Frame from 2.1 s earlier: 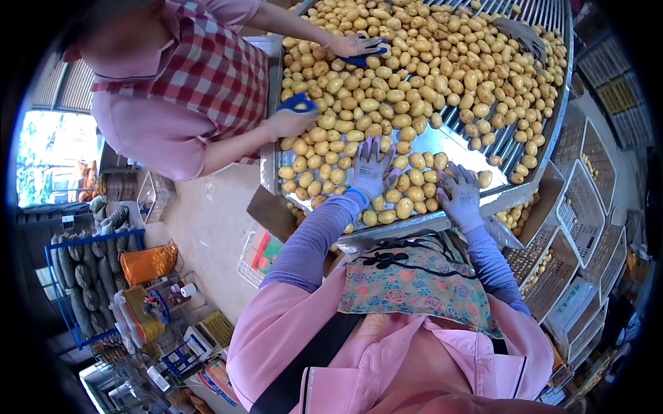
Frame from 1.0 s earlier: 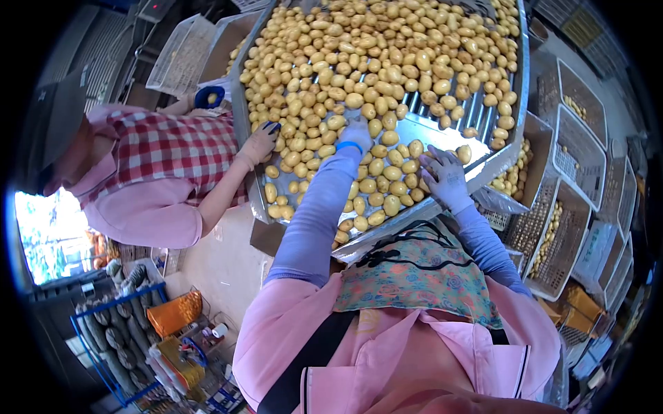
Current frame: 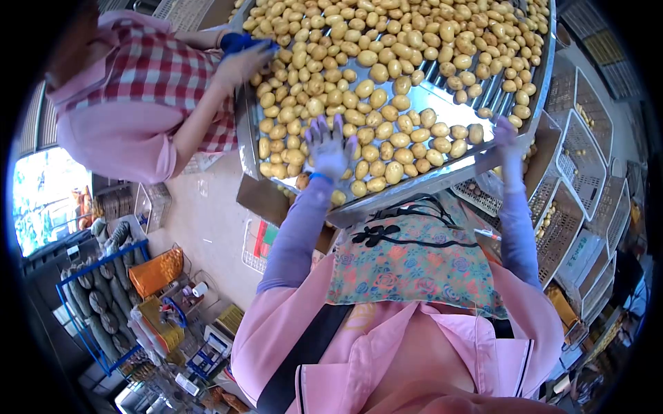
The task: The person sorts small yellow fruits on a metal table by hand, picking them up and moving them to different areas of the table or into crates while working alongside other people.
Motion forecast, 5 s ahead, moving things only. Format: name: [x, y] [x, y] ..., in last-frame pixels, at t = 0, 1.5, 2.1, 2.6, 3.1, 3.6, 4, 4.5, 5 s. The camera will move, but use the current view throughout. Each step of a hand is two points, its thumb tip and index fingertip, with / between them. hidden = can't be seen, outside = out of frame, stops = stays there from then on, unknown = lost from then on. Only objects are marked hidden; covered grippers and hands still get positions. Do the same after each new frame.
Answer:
left hand: [353, 136]/[336, 113] [362, 150]/[343, 120] [329, 174]/[311, 153] [340, 142]/[312, 121] [346, 180]/[329, 154] [350, 165]/[336, 139] [372, 143]/[355, 121] stops
right hand: [496, 130]/[498, 115] [627, 141]/[640, 152] [375, 183]/[361, 164] [431, 130]/[427, 106] [389, 162]/[378, 136] [418, 168]/[410, 154] [439, 152]/[437, 136] stops

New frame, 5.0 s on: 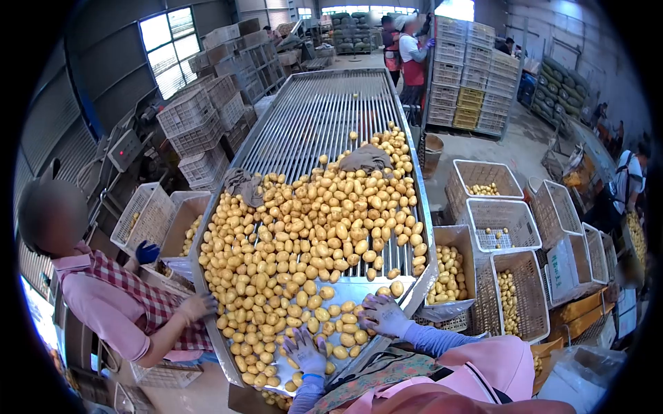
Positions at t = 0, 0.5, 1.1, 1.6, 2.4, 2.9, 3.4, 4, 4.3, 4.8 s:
right hand: [367, 322]/[363, 312] [366, 322]/[361, 312] [366, 322]/[363, 311] [366, 321]/[363, 312] [367, 321]/[362, 312] [401, 239]/[399, 235] [409, 214]/[404, 208] [368, 313]/[363, 294] stops

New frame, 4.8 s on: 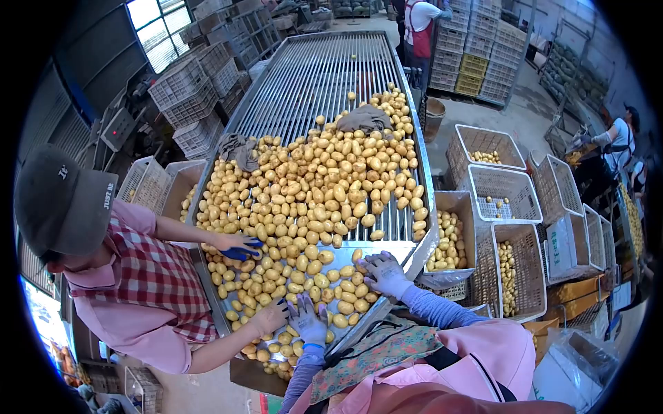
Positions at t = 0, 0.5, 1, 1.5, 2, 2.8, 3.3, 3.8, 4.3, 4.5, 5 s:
left hand: [322, 305]/[305, 293] [322, 304]/[305, 293] [323, 304]/[305, 294] [322, 305]/[304, 293] [323, 305]/[305, 294] [322, 305]/[305, 293] [321, 306]/[306, 294] [284, 319]/[269, 309] [292, 300]/[271, 295] [331, 291]/[311, 278] [304, 325]/[288, 311]
right hand: [367, 278]/[361, 259] [366, 277]/[361, 259] [366, 278]/[361, 259] [366, 278]/[361, 259] [366, 278]/[361, 260] [366, 278]/[361, 258] [365, 276]/[360, 259] [331, 331]/[314, 323] [310, 243]/[304, 230] [294, 261]/[288, 245] [344, 311]/[331, 299]

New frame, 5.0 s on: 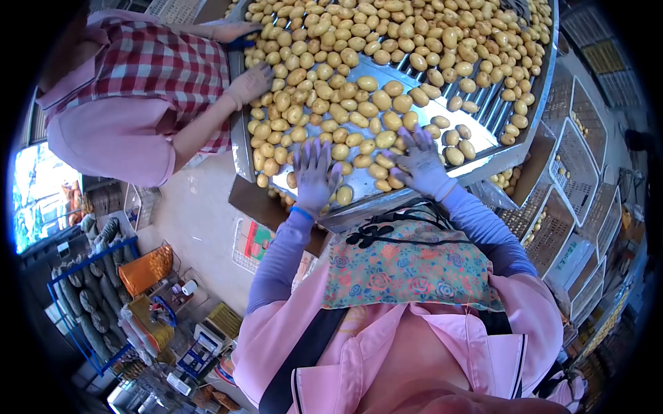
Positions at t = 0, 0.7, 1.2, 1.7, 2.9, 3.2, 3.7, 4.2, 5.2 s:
left hand: [340, 165]/[328, 141] [336, 121]/[332, 109] [426, 181]/[434, 150] [392, 138]/[381, 110] [387, 168]/[381, 138] [319, 176]/[304, 152] [362, 110]/[359, 93] [385, 122]/[383, 109] [368, 146]/[351, 123]
right hand: [395, 170]/[388, 149] [409, 167]/[405, 153] [455, 177]/[445, 166] [481, 177]/[488, 153] [403, 120]/[404, 92] [380, 184]/[366, 162] [418, 135]/[412, 126] [436, 136]/[429, 115] [471, 159]/[474, 135]

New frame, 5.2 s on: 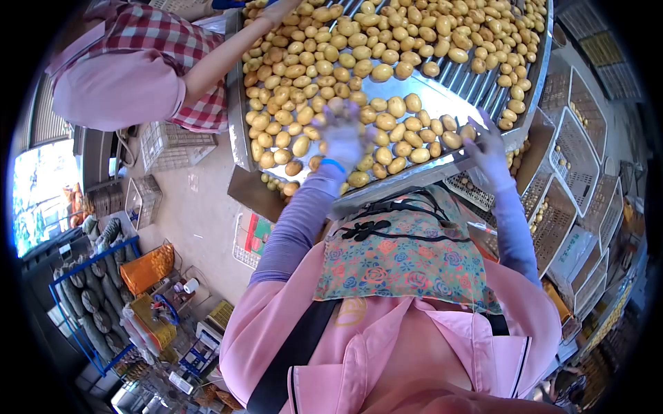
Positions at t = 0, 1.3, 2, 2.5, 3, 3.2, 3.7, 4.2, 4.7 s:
left hand: [365, 132]/[347, 110] [383, 141]/[372, 112] [444, 137]/[450, 114] [343, 133]/[330, 111] [321, 153]/[305, 131] [354, 114]/[346, 89] [426, 140]/[426, 117] [307, 152]/[290, 130] [338, 182]/[338, 155]
right hand: [469, 142]/[471, 119] [402, 106]/[395, 81] [467, 142]/[461, 127] [501, 157]/[502, 143] [373, 166]/[362, 146] [373, 169]/[363, 156] [442, 131]/[431, 121] [584, 150]/[586, 148] [400, 156]/[388, 126]

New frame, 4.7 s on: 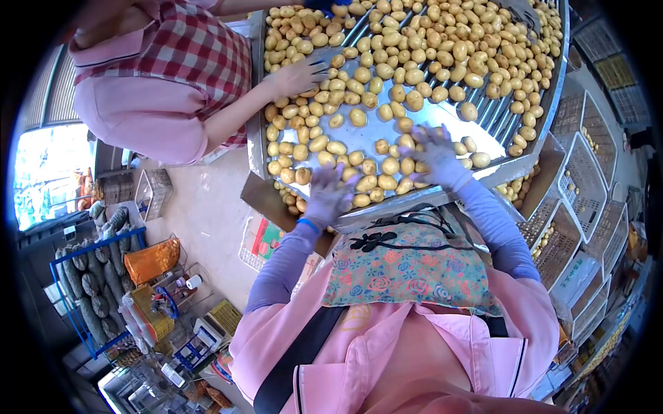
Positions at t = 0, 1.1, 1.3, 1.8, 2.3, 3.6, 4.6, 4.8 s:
small yellow potato: hidden [396, 136] [454, 139] hidden hidden hidden hidden hidden
left hand: [351, 195]/[353, 169] [360, 104]/[347, 86] [408, 121]/[398, 99] [372, 149]/[372, 124] [360, 172]/[360, 148] [338, 148]/[330, 128] [336, 165]/[332, 140] [353, 135]/[334, 116]
right hand: [413, 175]/[403, 145] [388, 144]/[388, 128] [458, 131]/[437, 128] [579, 152]/[580, 140] [470, 98]/[478, 86] [473, 126]/[476, 118] [505, 227]/[504, 217] [488, 165]/[494, 135]

